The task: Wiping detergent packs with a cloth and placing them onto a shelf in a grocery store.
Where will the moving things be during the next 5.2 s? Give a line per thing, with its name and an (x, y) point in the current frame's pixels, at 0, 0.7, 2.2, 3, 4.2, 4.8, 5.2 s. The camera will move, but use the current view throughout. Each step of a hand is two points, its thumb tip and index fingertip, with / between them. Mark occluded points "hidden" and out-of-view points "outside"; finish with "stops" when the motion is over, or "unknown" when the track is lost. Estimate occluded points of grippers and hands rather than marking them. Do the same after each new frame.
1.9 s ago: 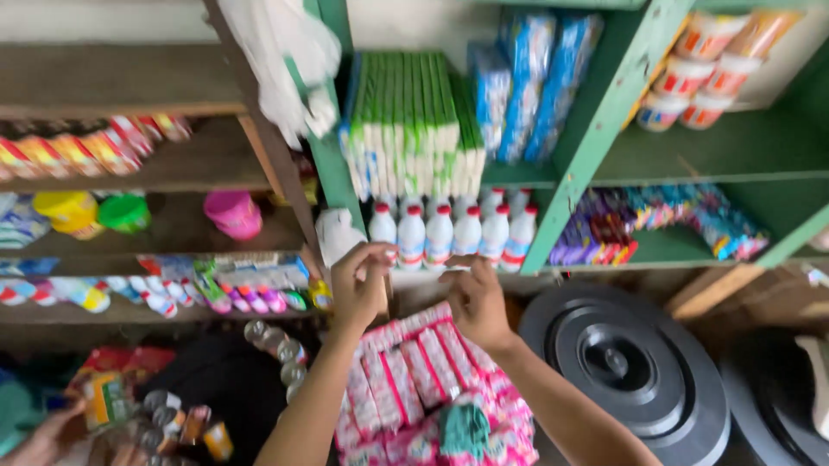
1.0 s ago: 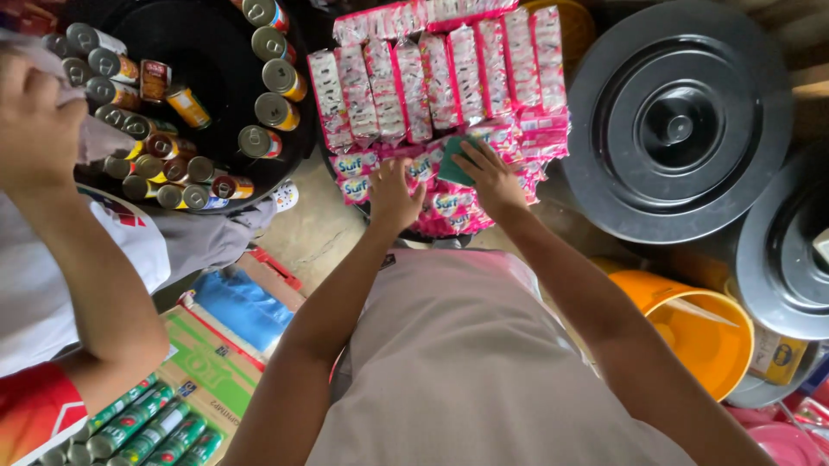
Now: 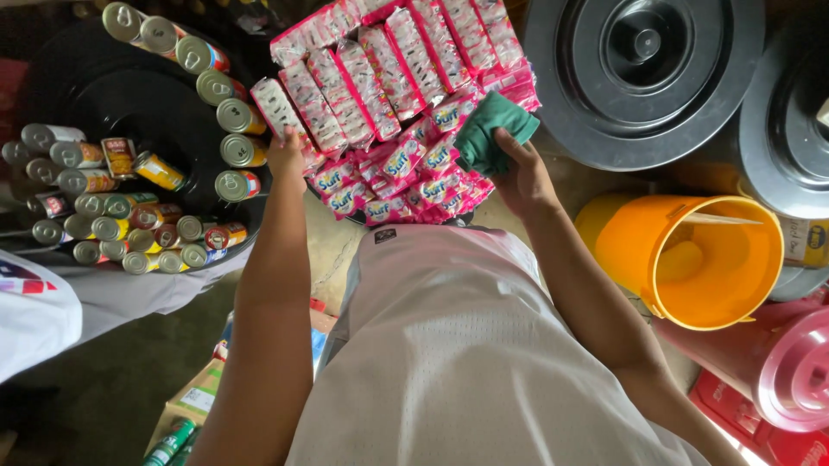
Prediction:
green cloth: (494, 132) (508, 127) (497, 90) (454, 199) (474, 197) (452, 204) (464, 208)
pink Speed detergent pack: (284, 120) (404, 265) (629, 288) (578, 246) (570, 276) (568, 258) (584, 269)
left hand: (289, 128)/(292, 130) (331, 231)/(335, 184) (431, 142)/(477, 136) (404, 126)/(457, 136) (394, 127)/(457, 118) (405, 130)/(461, 123) (414, 121)/(488, 128)
right hand: (504, 131)/(490, 119) (537, 92)/(495, 98) (473, 104)/(490, 78) (472, 204)/(464, 190) (474, 220)/(474, 198) (484, 221)/(452, 216) (490, 220)/(465, 223)

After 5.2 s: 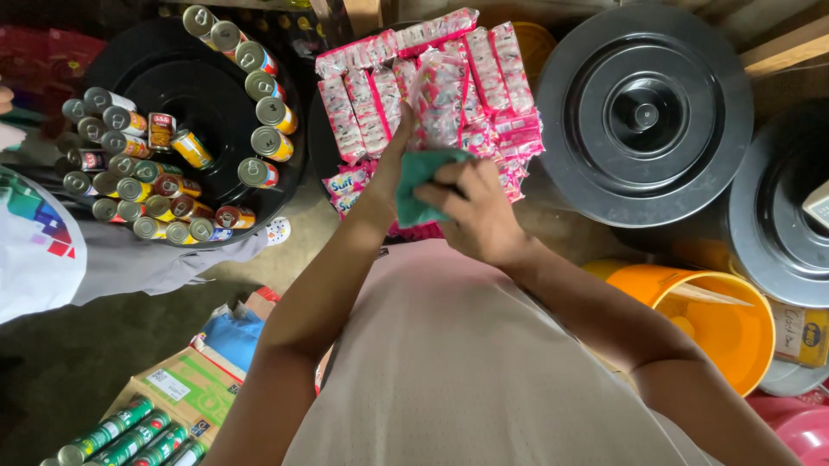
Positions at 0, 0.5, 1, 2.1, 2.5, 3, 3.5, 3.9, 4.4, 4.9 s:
green cloth: (425, 185) (424, 178) (491, 95) (426, 189) (452, 126) (478, 75) (540, 85) (525, 147) (540, 168) (472, 158)
pink Speed detergent pack: (438, 110) (450, 121) (441, 177) (449, 130) (448, 158) (447, 146) (465, 147) (451, 151) (449, 105) (451, 107)
left hand: (399, 103)/(465, 129) (424, 128)/(443, 102) (425, 126)/(462, 121) (393, 114)/(452, 114) (412, 124)/(447, 124) (415, 117)/(450, 112) (433, 124)/(472, 128) (412, 122)/(477, 113) (402, 95)/(462, 77) (408, 99)/(449, 91)
right hand: (448, 206)/(421, 195) (441, 193)/(414, 174) (503, 118)/(481, 89) (440, 214)/(411, 193) (440, 152)/(439, 124) (465, 103)/(469, 65) (503, 98)/(518, 79) (487, 167)/(503, 147) (507, 173)/(515, 154) (463, 185)/(452, 162)

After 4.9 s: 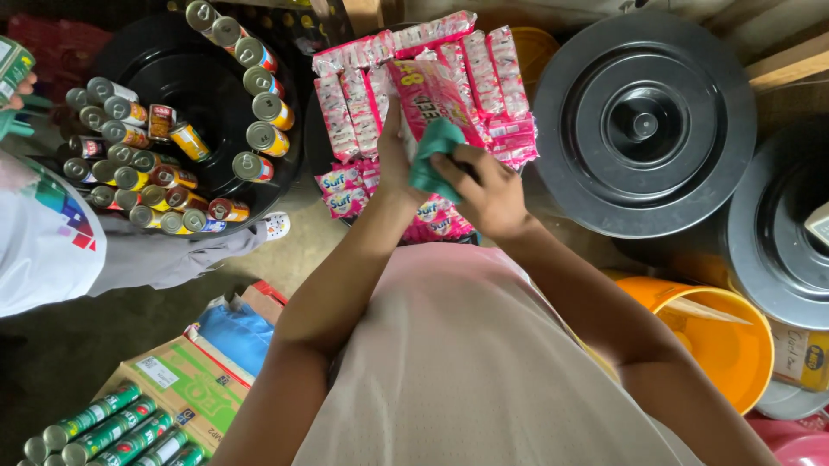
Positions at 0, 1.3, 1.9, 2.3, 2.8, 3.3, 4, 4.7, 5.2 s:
green cloth: (438, 158) (501, 112) (458, 192) stops
pink Speed detergent pack: (434, 106) (395, 144) (411, 123) (431, 115) outside hidden hidden hidden hidden
left hand: (392, 97)/(433, 91) (352, 116)/(394, 108) (366, 106)/(415, 99) (402, 103)/(421, 78) (596, 21)/outside unknown
right hand: (443, 185)/(430, 162) (513, 125)/(519, 105) (415, 211)/(431, 129) (449, 186)/(457, 131) outside unknown

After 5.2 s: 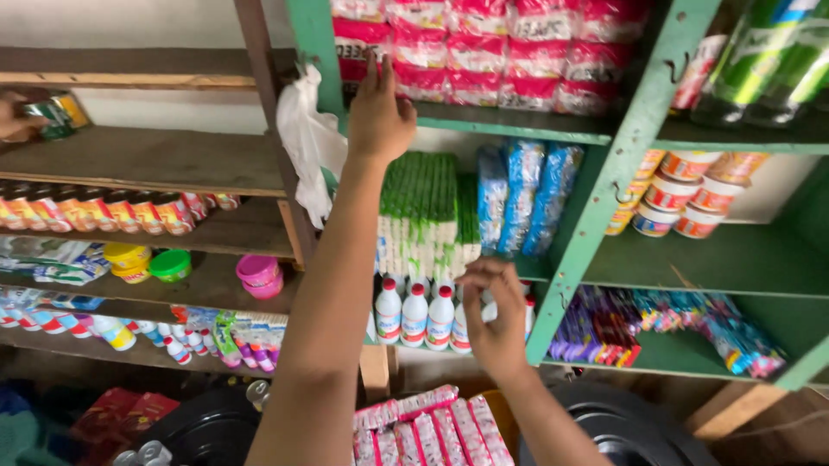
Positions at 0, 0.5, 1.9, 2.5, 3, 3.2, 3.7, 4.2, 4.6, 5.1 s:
green cloth: outside outside (473, 442) (499, 460) outside outside outside outside (360, 428) (371, 400)
pink Speed detergent pack: (333, 447) (333, 447) (333, 447) (327, 415) (309, 421) (313, 445) (365, 448) (373, 440) (361, 443) (357, 446)
left hand: (403, 107)/(382, 55) (434, 384)/(447, 377) outside (340, 417)/(314, 417) (291, 431)/(299, 430) (288, 459)/(325, 450) (355, 441)/(386, 449) (357, 423)/(388, 428) (352, 424)/(386, 434) (348, 420)/(383, 423)
right hand: (472, 287)/(463, 280) (489, 457)/(483, 451) (498, 454)/(488, 433) (524, 455)/(509, 446) (525, 464)/(503, 464) (490, 453)/(477, 453) outside outside (383, 456)/(361, 426) (387, 422)/(384, 402)

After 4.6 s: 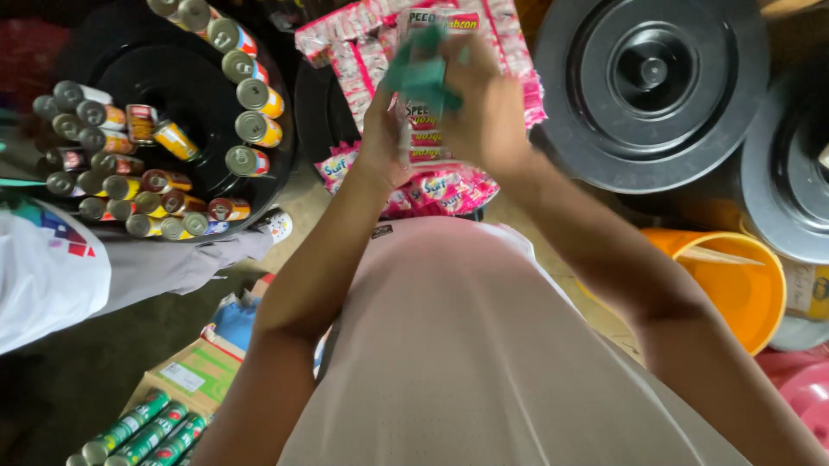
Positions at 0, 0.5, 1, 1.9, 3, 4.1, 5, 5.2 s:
green cloth: (422, 71) (433, 27) (481, 3) (455, 139) (440, 110) (453, 145) (407, 123) (407, 162)
pink Speed detergent pack: (438, 88) (434, 92) (444, 83) (428, 80) (421, 109) (467, 93) (434, 95) (423, 93)
left hand: (397, 72)/(444, 81) (392, 67)/(441, 67) (403, 70)/(459, 68) (376, 73)/(424, 69) (394, 83)/(434, 70) (433, 111)/(465, 107) (386, 112)/(411, 60) (354, 98)/(432, 71)
right hand: (447, 107)/(417, 71) (448, 64)/(446, 33) (489, 26)/outside (479, 176)/(443, 140) (460, 139)/(441, 104) (460, 168)/(450, 139) (441, 151)/(409, 120) (446, 175)/(405, 157)

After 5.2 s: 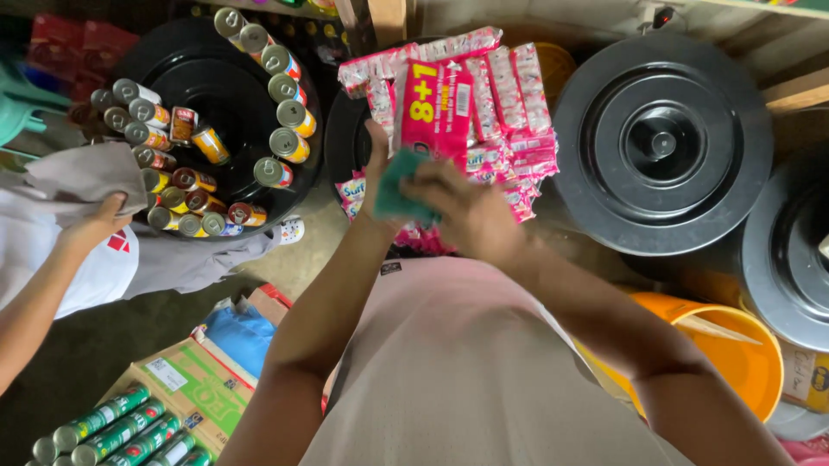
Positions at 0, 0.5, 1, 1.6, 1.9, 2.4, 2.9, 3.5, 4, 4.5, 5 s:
green cloth: (405, 186) (422, 180) (443, 178) (500, 101) (521, 70) (433, 131) (431, 137) (557, 86) (534, 120) (510, 138) (521, 136)
pink Speed detergent pack: (431, 127) (423, 111) (422, 109) (428, 91) (449, 86) (450, 82) (458, 90) (459, 165) (474, 171) (465, 176) (442, 163)
left hand: (367, 119)/(443, 109) (363, 96)/(431, 109) (372, 87)/(452, 78) (387, 71)/(449, 59) (408, 67)/(456, 56) (403, 72)/(447, 84) (425, 96)/(433, 126) (422, 126)/(467, 124) (460, 206)/(476, 126) (458, 207)/(468, 136) (440, 191)/(448, 125)
right hand: (440, 205)/(405, 182) (448, 207)/(421, 176) (443, 204)/(446, 173) (483, 114)/(516, 78) (496, 83)/(512, 64) (448, 166)/(430, 132) (444, 170)/(421, 137) (563, 93)/(585, 50) (543, 132)/(539, 112) (515, 157)/(514, 135) (522, 137)/(519, 119)

